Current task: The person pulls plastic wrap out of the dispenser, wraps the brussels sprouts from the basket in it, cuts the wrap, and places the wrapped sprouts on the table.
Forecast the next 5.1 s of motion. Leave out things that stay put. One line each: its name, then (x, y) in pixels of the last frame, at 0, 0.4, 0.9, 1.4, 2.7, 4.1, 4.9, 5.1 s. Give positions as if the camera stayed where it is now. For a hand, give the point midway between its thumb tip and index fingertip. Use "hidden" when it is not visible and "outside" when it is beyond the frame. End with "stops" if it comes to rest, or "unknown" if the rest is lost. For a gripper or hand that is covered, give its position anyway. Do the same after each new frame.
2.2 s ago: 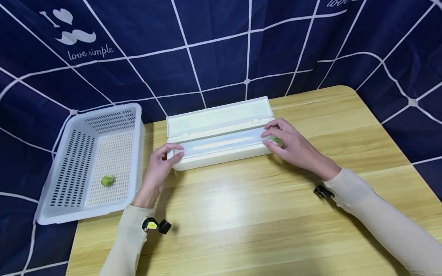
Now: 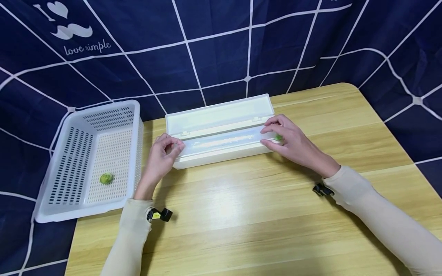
left hand: (188, 146) (187, 144) (187, 142) (189, 145) (180, 139) (177, 140) stops
right hand: (270, 138) (268, 137) (269, 135) (269, 131) (270, 129) (278, 122) stops

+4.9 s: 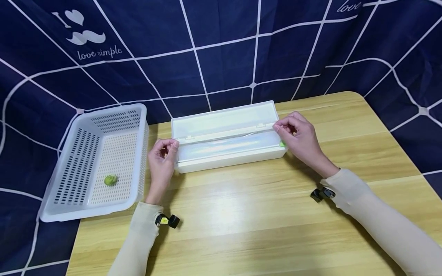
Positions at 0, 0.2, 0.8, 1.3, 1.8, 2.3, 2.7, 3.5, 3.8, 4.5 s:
right hand: (283, 127) (283, 127) (284, 125) (285, 124) (284, 124) (285, 125) (285, 123) (286, 121) stops

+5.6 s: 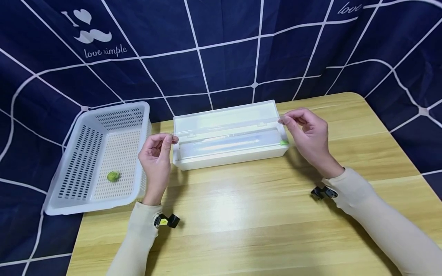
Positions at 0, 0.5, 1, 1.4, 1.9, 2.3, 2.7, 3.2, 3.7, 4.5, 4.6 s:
left hand: (175, 136) (173, 136) (172, 136) (171, 136) (170, 136) (169, 135) (168, 135) stops
right hand: (292, 117) (293, 115) (294, 115) (295, 115) (296, 113) (297, 112) (298, 113) (300, 111) (302, 111) stops

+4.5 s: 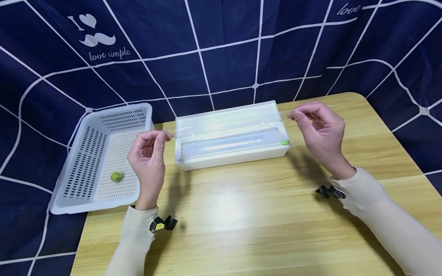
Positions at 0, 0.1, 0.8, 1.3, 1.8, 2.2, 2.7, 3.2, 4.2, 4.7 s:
left hand: (168, 134) (167, 134) (166, 134) (165, 135) (165, 134) (165, 136) (163, 137) (163, 138) (161, 139) (159, 140)
right hand: (304, 111) (304, 112) (306, 111) (308, 113) (308, 113) (312, 115) stops

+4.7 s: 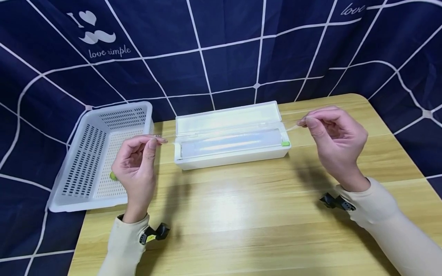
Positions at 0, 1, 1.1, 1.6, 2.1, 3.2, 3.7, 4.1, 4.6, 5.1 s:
clear plastic wrap: (231, 136) (231, 137) (231, 137) (231, 139) (229, 144) (233, 161) (232, 167) (233, 170) (233, 175) (233, 181)
left hand: (158, 140) (155, 139) (155, 139) (152, 142) (151, 148) (154, 176) (157, 187) (159, 193) (161, 197) (166, 208)
right hand: (316, 117) (321, 116) (321, 117) (325, 120) (327, 128) (332, 171) (328, 180) (324, 190) (314, 200) (307, 207)

